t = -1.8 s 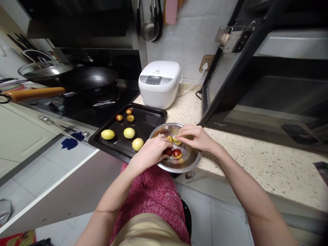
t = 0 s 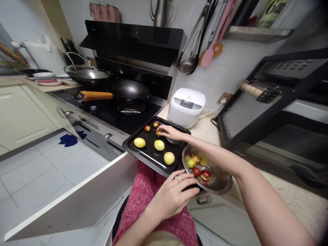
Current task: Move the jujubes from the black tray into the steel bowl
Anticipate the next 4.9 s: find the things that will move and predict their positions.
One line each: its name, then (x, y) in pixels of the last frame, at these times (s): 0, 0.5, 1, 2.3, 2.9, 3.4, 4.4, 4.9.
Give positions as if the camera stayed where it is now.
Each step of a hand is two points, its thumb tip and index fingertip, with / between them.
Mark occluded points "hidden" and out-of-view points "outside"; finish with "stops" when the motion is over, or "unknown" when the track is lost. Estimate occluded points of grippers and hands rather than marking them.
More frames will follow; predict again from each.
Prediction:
yellow-brown jujube: (158, 133) (179, 136) (209, 166) (208, 163) stops
small red-yellow jujube: (147, 128) (147, 128) (147, 128) (149, 127) (151, 125) (203, 164) (201, 168) (201, 168)
left hand: (195, 194)/(200, 191) (196, 198)/(204, 197) (196, 199)/(206, 199) (150, 130)/(152, 130) (153, 129)/(155, 127) (203, 169)/(207, 167) (179, 137)/(182, 136) (156, 128)/(159, 126)
right hand: (161, 135)/(157, 133) (177, 141)/(174, 135) (208, 170)/(202, 163) (234, 190)/(231, 187) (217, 193)/(217, 189) (217, 192)/(215, 186) (216, 193)/(211, 191) (210, 197)/(211, 189)

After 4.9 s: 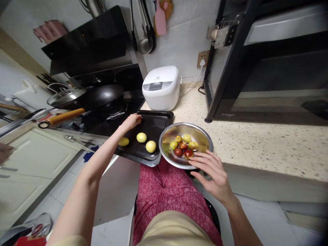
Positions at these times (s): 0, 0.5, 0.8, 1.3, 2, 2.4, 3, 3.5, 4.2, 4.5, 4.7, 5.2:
round pale yellow fruit: (151, 146) (151, 146) (151, 146) (151, 146) (151, 146) (152, 147) (176, 142) (178, 142) (174, 141) stops
oval yellow-green fruit: (141, 137) (141, 137) (141, 137) (141, 137) (141, 137) (141, 137) (141, 137) (141, 137) (143, 139) (157, 143) (176, 154) (189, 150)
mottled orange-brown jujube: (139, 120) (162, 134) (171, 147) stops
left hand: (140, 123)/(142, 120) (164, 138)/(169, 132) (174, 153)/(176, 145) (171, 150)/(175, 146) (148, 142)/(149, 137) (155, 150)/(155, 141) (181, 147)/(181, 137) (183, 149)/(181, 136) (146, 142)/(146, 134) (164, 148)/(161, 136) (186, 163)/(182, 145) (189, 165)/(185, 145)
right hand: (192, 170)/(188, 164) (192, 169)/(189, 164) (193, 170)/(189, 163) (193, 169)/(190, 164) (194, 168)/(190, 164) (198, 167)/(192, 164) (201, 167)/(193, 166) (203, 168)/(195, 166) (202, 168)/(195, 166) (196, 167)/(190, 162) (188, 165)/(186, 154) (190, 156)/(189, 143)

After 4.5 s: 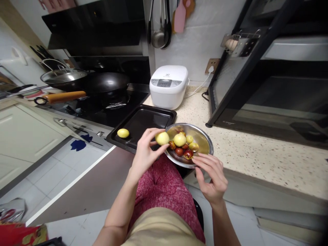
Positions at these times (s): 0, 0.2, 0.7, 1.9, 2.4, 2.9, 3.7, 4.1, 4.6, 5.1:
oval yellow-green fruit: (162, 138) (181, 151) (193, 149) (188, 136) (188, 135) (189, 136) (192, 136) stops
oval yellow fruit: (123, 133) (123, 133) (123, 133) (123, 133) (123, 133) (123, 133) hidden hidden (171, 146) (199, 147)
left hand: (168, 144)/(166, 132) (189, 161)/(188, 144) (191, 164)/(190, 144) unknown
right hand: (196, 166)/(192, 161) (189, 164)/(192, 152) (192, 155)/(194, 143) (192, 141)/(187, 128) (191, 141)/(186, 131) (192, 142)/(189, 130) (194, 144)/(194, 133) (201, 146)/(200, 135) (190, 156)/(186, 144) (198, 153)/(200, 139)

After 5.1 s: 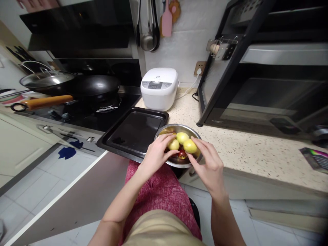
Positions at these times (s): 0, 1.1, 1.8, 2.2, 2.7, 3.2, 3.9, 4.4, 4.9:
round pale yellow fruit: (174, 144) (173, 140) (173, 140) (173, 139) hidden hidden (168, 137) stops
oval yellow fruit: (190, 146) (181, 149) (180, 149) (180, 147) (181, 145) (181, 145) (177, 144) stops
left hand: (180, 151)/(179, 136) (172, 151)/(178, 135) (177, 154)/(179, 137) (181, 152)/(182, 136) (183, 151)/(189, 139) (182, 150)/(187, 138) (168, 148)/(172, 137) (150, 155)/(156, 150) (144, 153)/(147, 147)
right hand: (190, 152)/(190, 139) (184, 152)/(182, 144) (185, 153)/(184, 145) (186, 150)/(186, 144) (185, 150)/(185, 153) (184, 154)/(182, 158) (195, 153)/(193, 153) (198, 158)/(195, 157) (196, 157)/(196, 151)

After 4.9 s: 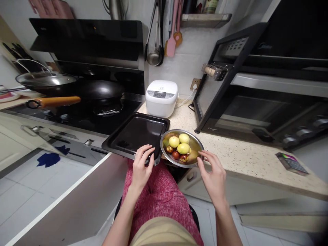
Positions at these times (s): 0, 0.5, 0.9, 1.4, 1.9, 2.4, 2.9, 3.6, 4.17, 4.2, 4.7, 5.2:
steel bowl: (182, 148) (182, 148) (181, 139) (159, 131) (153, 130) (152, 129) (156, 125) (178, 129) (181, 147) (181, 147) (184, 148) (184, 148)
large red and yellow jujube: (183, 159) (183, 159) (183, 159) (183, 159) (183, 159) (183, 159) (183, 159) (183, 159) (183, 159) (183, 159) (154, 141) (159, 142)
left hand: (152, 155)/(156, 149) (151, 155)/(155, 149) (151, 154)/(154, 146) (152, 154)/(149, 140) (152, 157)/(148, 140) (152, 157)/(148, 140) (152, 156)/(149, 141) (151, 156)/(151, 144) (152, 154)/(152, 144) (152, 154)/(152, 143) (153, 146)/(157, 141) (159, 146)/(158, 137)
right hand: (199, 159)/(198, 153) (193, 153)/(193, 158) (195, 145)/(192, 146) (174, 129)/(172, 134) (167, 123)/(166, 128) (164, 118)/(164, 120) (166, 114)/(166, 114) (196, 124)/(194, 124) (196, 148)/(197, 150) (196, 148)/(196, 150) (208, 147)/(205, 144) (184, 160)/(179, 149)

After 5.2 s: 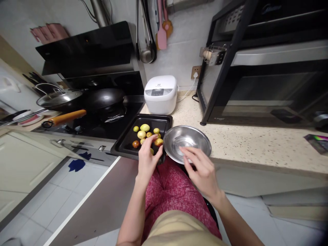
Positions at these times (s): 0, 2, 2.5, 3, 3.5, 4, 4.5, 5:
large red and yellow jujube: (158, 142) (156, 180) (159, 153) (133, 208) (139, 182) (184, 140) stops
left hand: (161, 146)/(159, 137) outside/(211, 199) (209, 208)/(196, 164) (214, 179)/(204, 166) (195, 178)/(193, 174) (176, 166)/(180, 155) (170, 177)/(166, 153) (164, 195)/(168, 168)
right hand: (187, 157)/(179, 147) (155, 190)/(142, 174) (158, 157)/(152, 142) (126, 228)/(121, 206) (137, 190)/(131, 176) (184, 143)/(181, 140) (187, 143)/(183, 142) (189, 144)/(186, 142)

